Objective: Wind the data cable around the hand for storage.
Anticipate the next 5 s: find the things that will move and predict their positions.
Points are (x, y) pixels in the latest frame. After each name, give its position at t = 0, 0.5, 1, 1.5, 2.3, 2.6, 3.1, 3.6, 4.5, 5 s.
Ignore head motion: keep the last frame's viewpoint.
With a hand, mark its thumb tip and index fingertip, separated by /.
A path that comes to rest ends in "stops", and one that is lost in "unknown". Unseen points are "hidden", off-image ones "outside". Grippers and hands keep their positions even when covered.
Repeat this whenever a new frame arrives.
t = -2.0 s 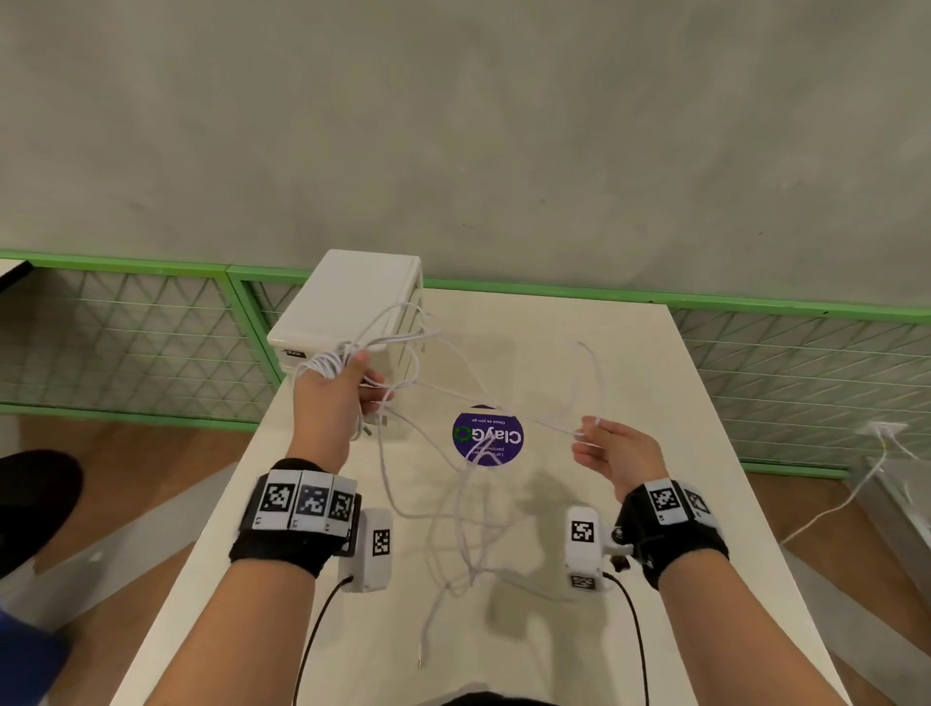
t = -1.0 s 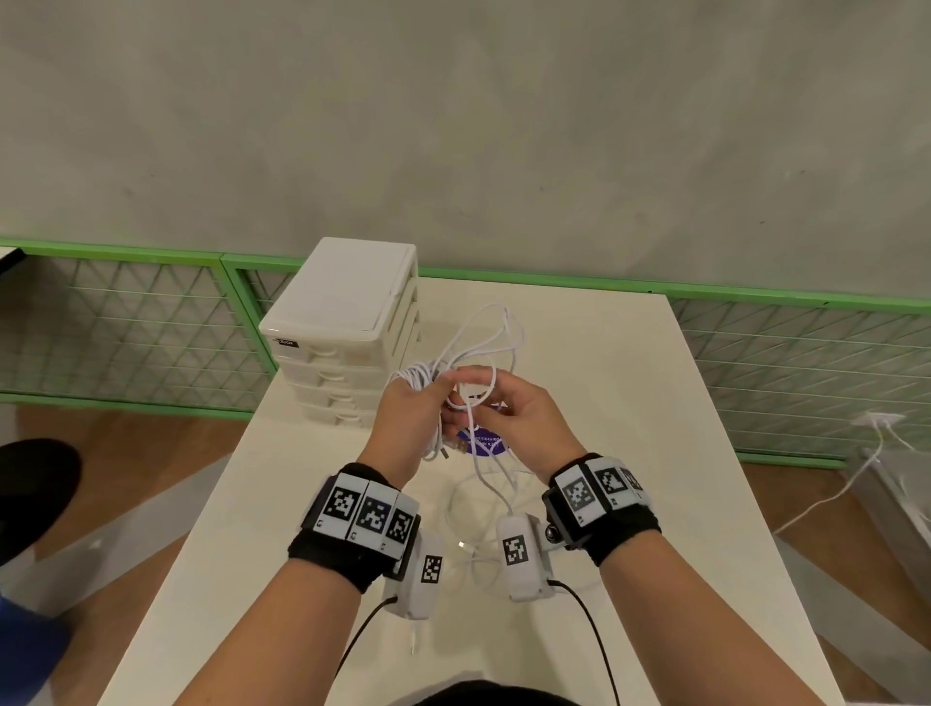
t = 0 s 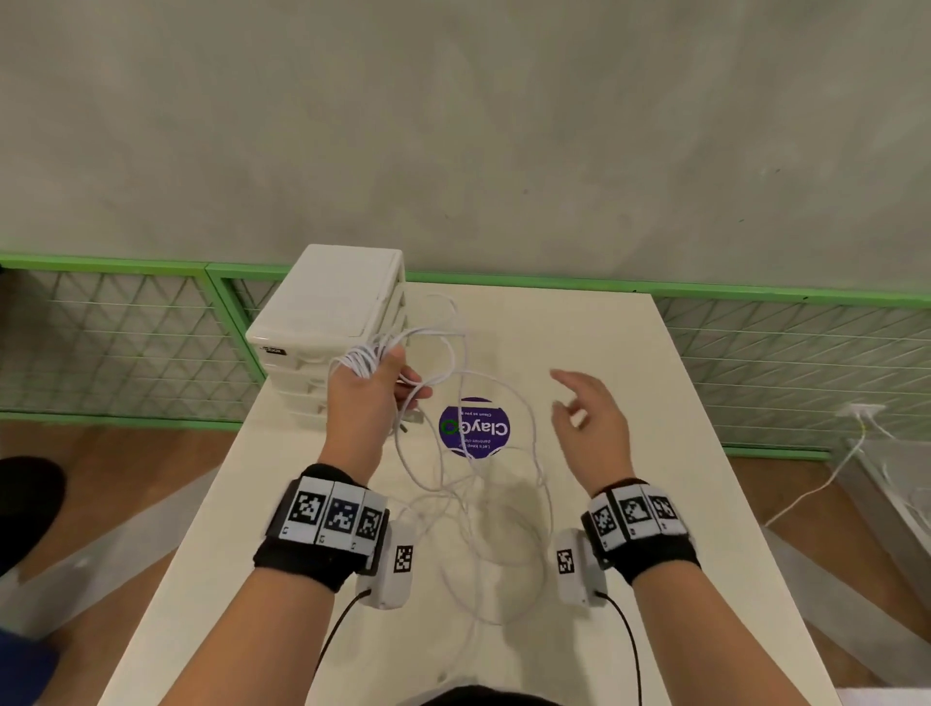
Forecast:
white data cable: (404, 376) (374, 361) (413, 371) (391, 373) (434, 382) (452, 374) (438, 377) (407, 365) (432, 377) (308, 356)
left hand: (395, 347)/(408, 372) (352, 340)/(371, 366) (404, 351)/(418, 378) (376, 353)/(389, 366) (432, 373)/(435, 394) (451, 364)/(454, 387) (433, 375)/(439, 393) (398, 357)/(409, 372) (428, 357)/(423, 390) (274, 322)/(280, 337)
right hand: (554, 406)/(545, 374) (573, 398)/(574, 397) (491, 401)/(488, 366) (608, 409)/(600, 414) (538, 378)/(527, 364) (536, 372)/(546, 374) (513, 379)/(494, 362) (572, 383)/(554, 371) (505, 403)/(518, 404) (592, 456)/(590, 477)

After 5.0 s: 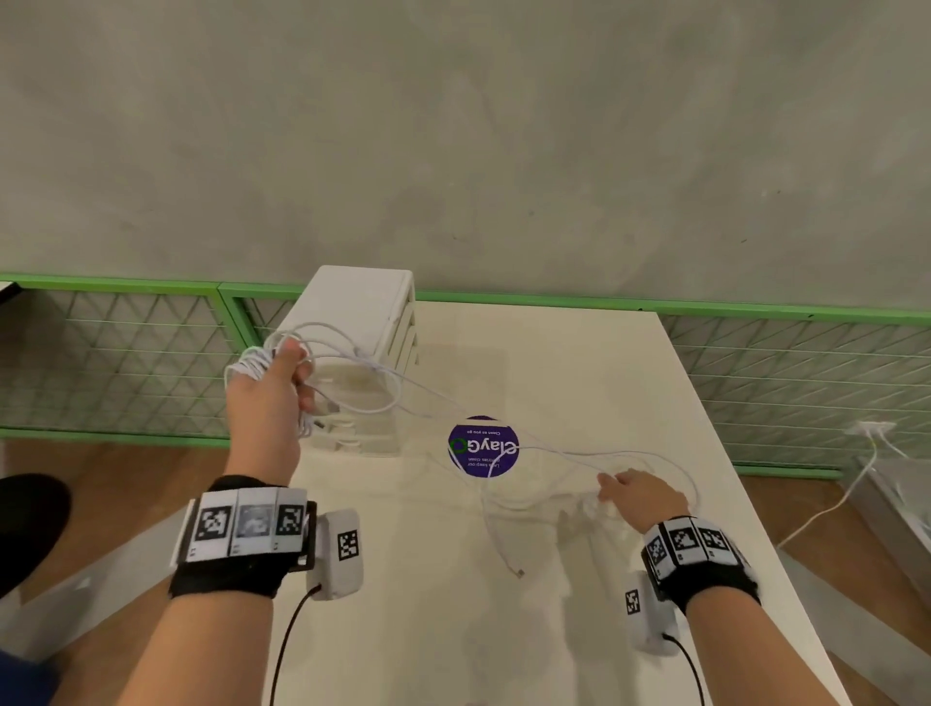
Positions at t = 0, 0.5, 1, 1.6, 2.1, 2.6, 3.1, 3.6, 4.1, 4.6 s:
white data cable: (323, 376) (399, 381) (445, 408) (450, 419) (474, 432) (460, 426) (453, 439) (463, 430) (478, 454) (476, 435)
left hand: (292, 343)/(298, 359) (382, 355)/(394, 371) (454, 400)/(463, 419) (457, 400)/(470, 414) (498, 446)/(476, 458) (481, 428)/(467, 435) (478, 441)/(450, 460) (492, 441)/(473, 453) (493, 462)/(470, 480) (497, 427)/(499, 446)
right hand: (603, 475)/(601, 496) (532, 406)/(529, 387) (467, 432)/(468, 435) (486, 408)/(460, 424) (541, 380)/(545, 384) (592, 404)/(598, 343) (507, 419)/(470, 378) (477, 414)/(467, 419) (609, 329)/(603, 319) (560, 358)/(545, 361)

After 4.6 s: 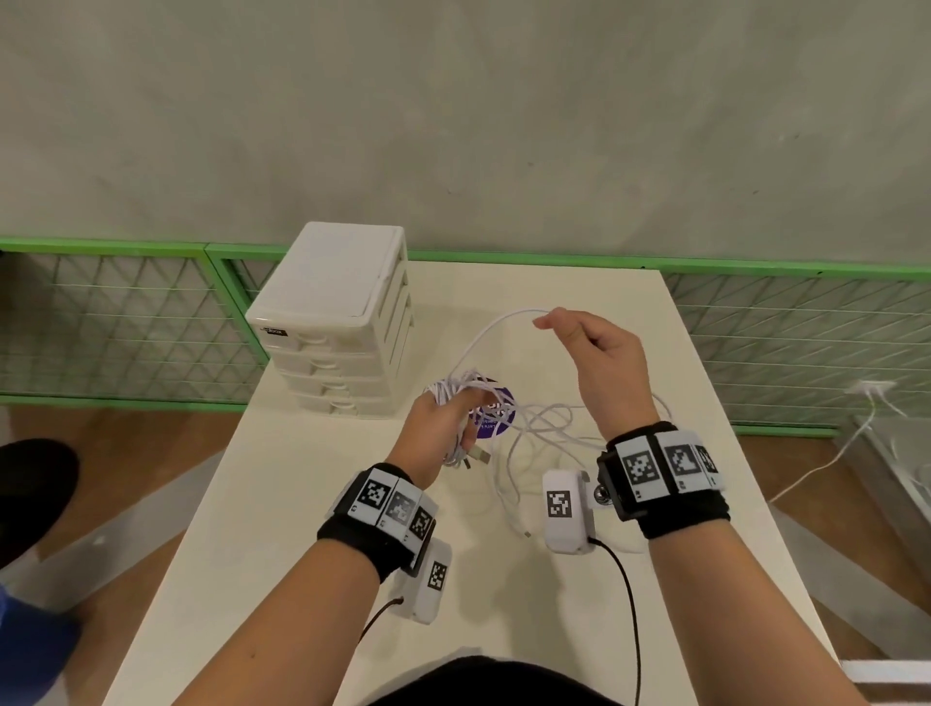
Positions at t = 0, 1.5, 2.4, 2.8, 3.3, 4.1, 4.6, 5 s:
white data cable: (468, 396) (463, 401) (432, 392) (406, 401) (423, 390) (427, 390) (401, 410) (401, 412)
left hand: (490, 387)/(493, 407) (483, 394)/(466, 426) (464, 393)/(408, 403) (428, 398)/(384, 418) (453, 391)/(412, 416) (452, 388)/(419, 416) (420, 405)/(392, 439) (416, 406)/(380, 433)
right hand: (555, 314)/(539, 318) (565, 335)/(546, 346) (540, 366)/(551, 333) (558, 330)/(547, 328) (477, 398)/(468, 378) (481, 372)/(462, 325) (575, 331)/(561, 335) (628, 335)/(611, 307)

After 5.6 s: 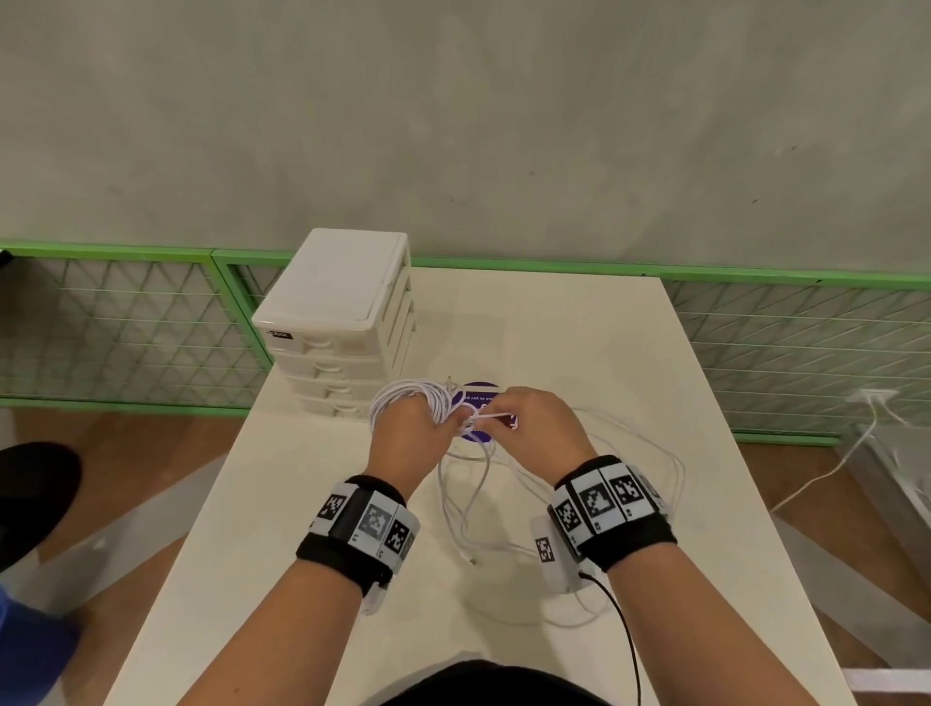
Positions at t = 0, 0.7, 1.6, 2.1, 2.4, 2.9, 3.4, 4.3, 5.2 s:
white data cable: (444, 405) (446, 395) (440, 346) (432, 357) (444, 364) (433, 374) (465, 393) (467, 399) (477, 399)
left hand: (467, 400)/(446, 433) (467, 376)/(453, 412) (459, 335)/(447, 368) (446, 344)/(434, 382) (466, 350)/(453, 389) (445, 339)/(440, 380) (505, 417)/(477, 426) (476, 412)/(457, 419) (484, 410)/(486, 424)
right hand: (474, 412)/(478, 421) (493, 397)/(508, 339) (530, 357)/(523, 322) (537, 332)/(543, 293) (472, 376)/(486, 401) (516, 348)/(506, 327) (507, 341)/(488, 350) (565, 401)/(565, 421) (507, 387)/(524, 374)

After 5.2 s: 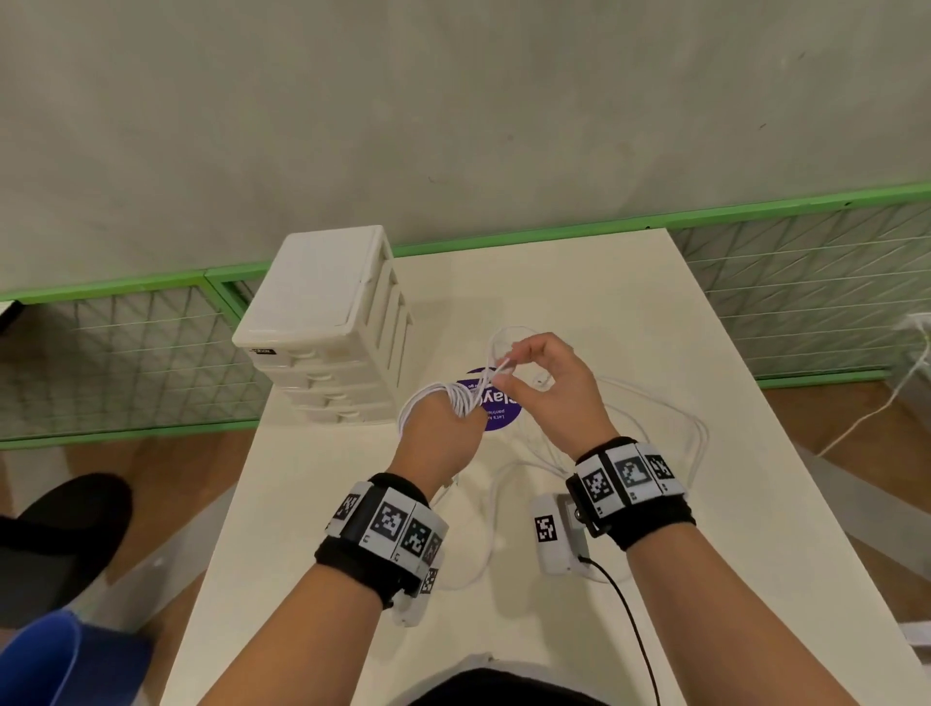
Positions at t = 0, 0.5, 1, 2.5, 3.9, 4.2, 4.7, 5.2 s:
white data cable: (465, 395) (409, 373) (431, 370) (403, 387) (402, 374) (440, 366) (372, 377) (441, 366)
left hand: (476, 404)/(478, 419) (402, 363)/(404, 370) (438, 349)/(436, 381) (374, 340)/(382, 342) (372, 334)/(382, 338) (457, 347)/(461, 342) (325, 332)/(330, 338) (464, 340)/(472, 337)
right hand: (496, 378)/(510, 363) (572, 369)/(565, 370) (571, 368)/(555, 362) (542, 429)/(526, 436) (641, 399)/(630, 392) (471, 390)/(461, 392) (564, 305)/(543, 300) (468, 368)/(462, 375)

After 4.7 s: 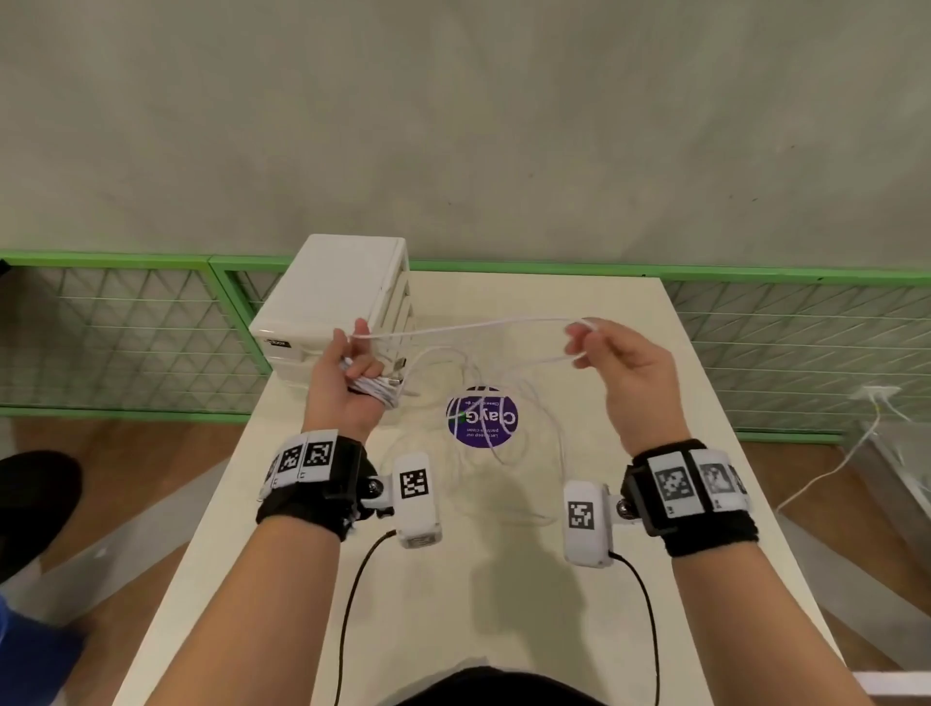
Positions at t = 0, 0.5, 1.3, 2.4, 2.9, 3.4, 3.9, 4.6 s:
white data cable: (396, 378) (461, 377) (434, 389) (451, 396) (453, 343) (422, 336) (450, 347) (468, 386)
left hand: (349, 331)/(356, 338) (485, 355)/(492, 353) (432, 354)/(438, 359) (476, 351)/(469, 378) (463, 276)/(458, 314) (397, 265)/(398, 301) (429, 283)/(416, 323) (454, 312)/(473, 400)
right hand: (586, 334)/(570, 327) (488, 382)/(480, 387) (625, 389)/(612, 349) (541, 386)/(561, 343) (478, 413)/(460, 396) (556, 413)/(555, 405) (461, 419)/(445, 418) (520, 395)/(498, 376)

